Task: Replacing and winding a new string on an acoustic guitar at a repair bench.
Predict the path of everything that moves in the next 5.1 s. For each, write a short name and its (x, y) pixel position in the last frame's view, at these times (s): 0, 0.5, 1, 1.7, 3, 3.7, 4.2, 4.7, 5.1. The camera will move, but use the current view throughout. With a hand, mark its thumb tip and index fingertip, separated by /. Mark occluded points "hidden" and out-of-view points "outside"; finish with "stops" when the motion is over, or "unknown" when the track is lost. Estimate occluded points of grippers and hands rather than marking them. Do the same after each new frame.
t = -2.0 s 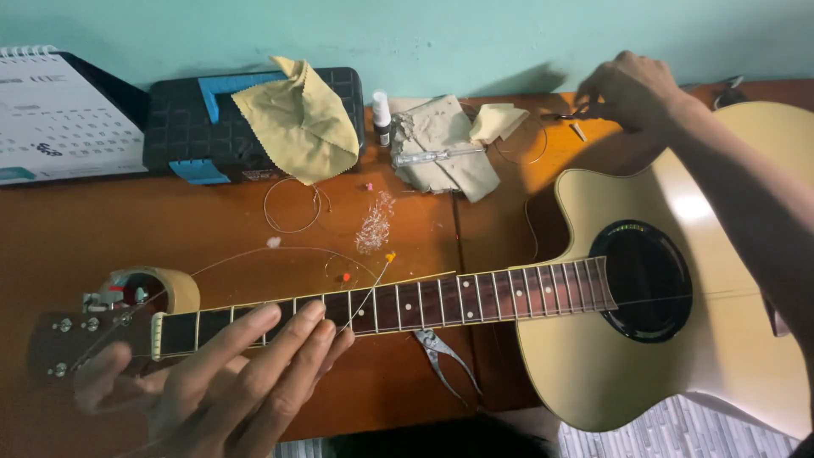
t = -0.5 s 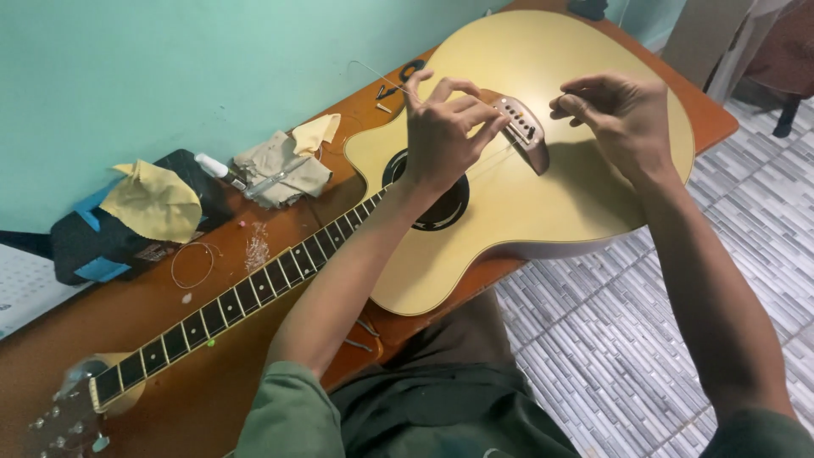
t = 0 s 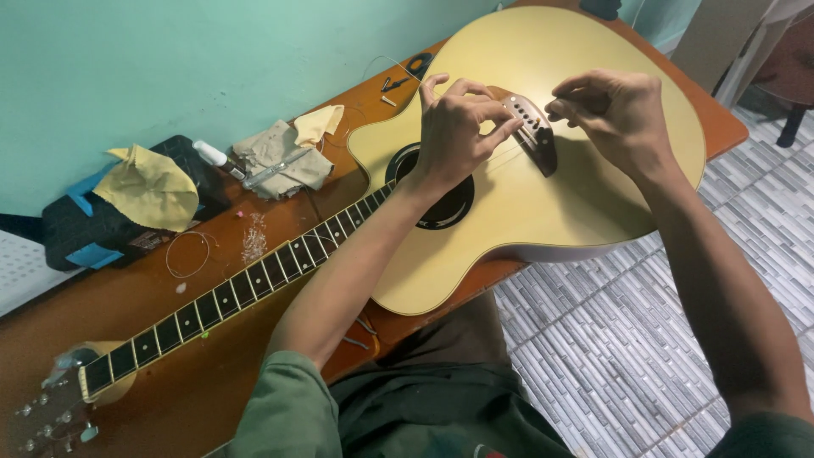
small bridge pin: (549, 112) (538, 119) (536, 112) (543, 107) (533, 117) stops
left hand: (525, 123)/(513, 122) (522, 120)/(509, 124) (532, 107)/(528, 110) (534, 116)/(528, 117) (534, 118)/(524, 123) stops
right hand: (548, 115)/(554, 95) (545, 127)/(546, 106) (536, 110)/(534, 108) (544, 108)/(544, 93) (546, 109)/(537, 118) (553, 111)/(534, 116) (543, 110)/(527, 114) (540, 119)/(539, 110) (540, 116)/(538, 107)

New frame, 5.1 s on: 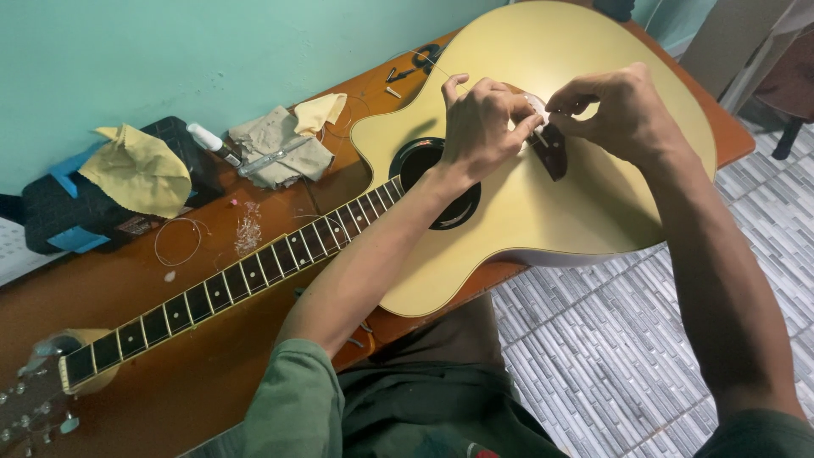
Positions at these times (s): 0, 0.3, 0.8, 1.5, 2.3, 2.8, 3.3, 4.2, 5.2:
thin metal guitar string: (440, 69) (441, 69) (443, 64) (446, 35) (363, 136) (288, 163) (211, 170) (122, 240) (182, 252)
left hand: (542, 118)/(534, 124) (541, 120)/(530, 124) (546, 118)/(532, 120) (546, 112)/(528, 114) (228, 125)/(222, 134) (129, 184)/(125, 181) (47, 186)/(67, 189) (45, 260)/(58, 257) (142, 279)/(154, 282)

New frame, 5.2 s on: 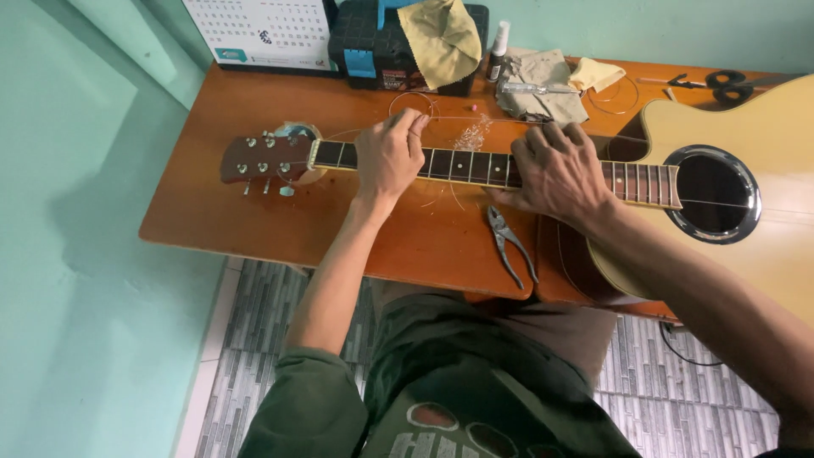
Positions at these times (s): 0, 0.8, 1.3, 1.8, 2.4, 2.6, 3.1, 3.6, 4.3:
thin metal guitar string: (464, 118) (460, 117) (305, 157) (228, 162) (232, 140) (247, 138) (267, 152) (318, 197) (322, 200)
left hand: (425, 120)/(423, 129) (410, 109)/(418, 114) (282, 168)/(285, 173) (217, 182)/(230, 178) (232, 161)/(218, 140) (244, 153)/(225, 130) (242, 148)/(227, 127) (244, 166)/(244, 157) (245, 168)/(246, 157)
right hand: (486, 194)/(528, 157) (518, 176)/(527, 130) (322, 146)/(339, 150) (239, 159)/(245, 158) (242, 136)/(236, 137) (257, 122)/(258, 131) (279, 146)/(271, 150) (284, 147)/(279, 149) (283, 148)/(281, 150)

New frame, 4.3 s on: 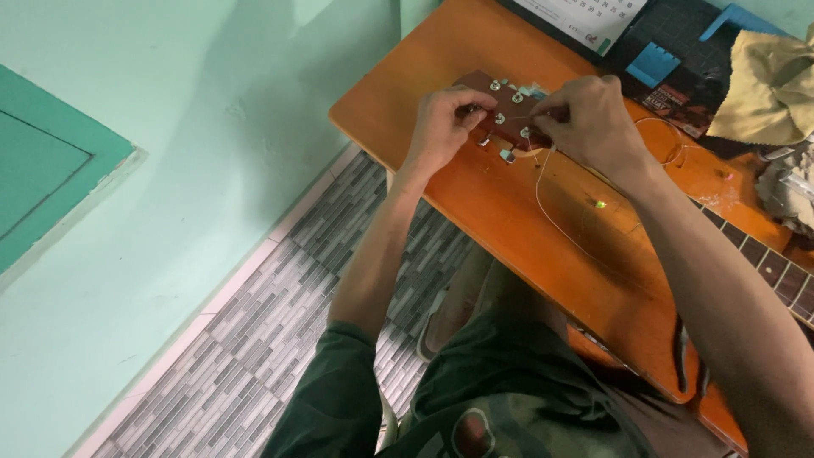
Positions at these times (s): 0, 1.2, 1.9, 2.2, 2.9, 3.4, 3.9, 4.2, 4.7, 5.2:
thin metal guitar string: (538, 188) (528, 189) (532, 113) (535, 111) (542, 129) stops
left hand: (484, 114)/(496, 104) (488, 115)/(501, 117) (492, 116)/(485, 126) (492, 119)/(486, 127) (480, 117)/(472, 125) (469, 122)/(470, 118) (472, 127)/(488, 110) (471, 130)/(484, 116) (469, 132)/(487, 109) (460, 154)/(484, 116)
right hand: (538, 115)/(534, 116) (525, 121)/(521, 132) (626, 155)/(625, 139) (611, 168)/(605, 163) (607, 167)/(600, 170) (625, 183)/(614, 170) (626, 183)/(614, 168) (629, 184)/(619, 169) (628, 183)/(613, 165) (635, 187)/(630, 185)

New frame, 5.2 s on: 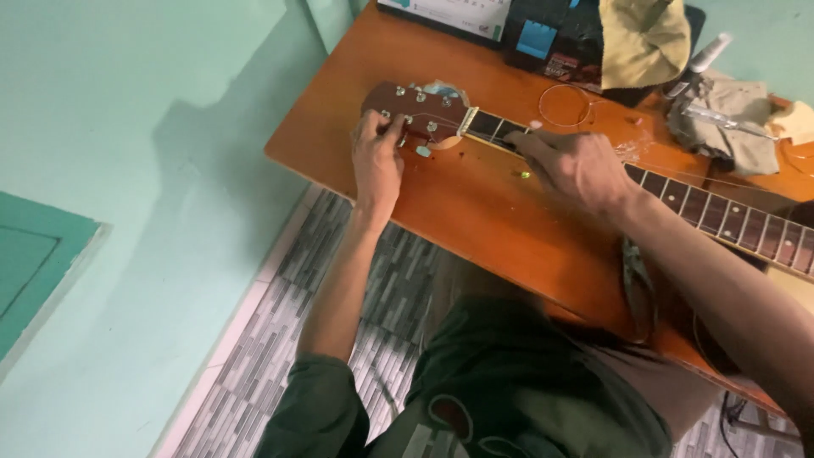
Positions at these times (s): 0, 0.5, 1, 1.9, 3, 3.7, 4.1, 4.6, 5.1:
left hand: (391, 161)/(399, 122) (385, 151)/(398, 113) (395, 146)/(394, 122) (422, 149)/(394, 117) (413, 167)/(401, 117) (427, 159)/(414, 150) (403, 142)/(408, 161) (401, 140)/(410, 150) (403, 132)/(395, 117)
right hand: (533, 153)/(529, 153) (525, 150)/(512, 137) (523, 150)/(511, 136) (534, 152)/(511, 143) (534, 153)/(516, 143) stops

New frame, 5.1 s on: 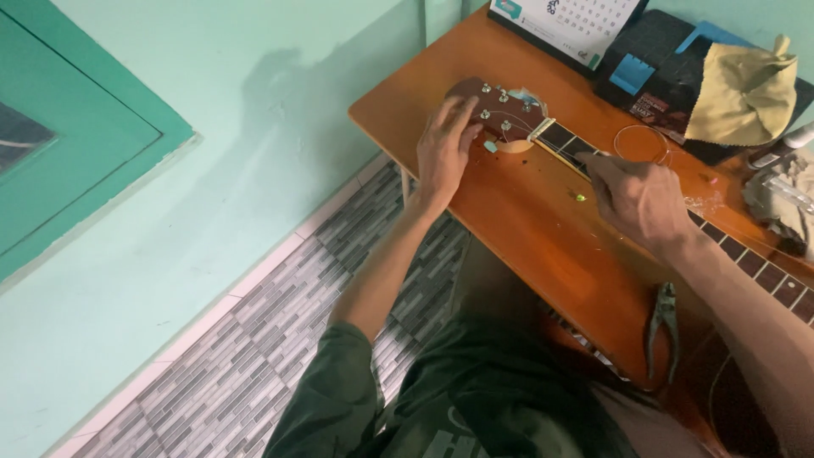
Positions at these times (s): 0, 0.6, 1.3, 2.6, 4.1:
thin metal guitar string: (519, 122) (516, 123) (501, 113) (497, 109) (496, 109)
left hand: (477, 123)/(474, 106) (468, 127)/(486, 107) (475, 117)/(489, 112) (476, 130)/(473, 134) (470, 130)/(474, 145)
right hand: (602, 170)/(584, 156) (593, 170)/(587, 173) (516, 115)/(507, 110) stops

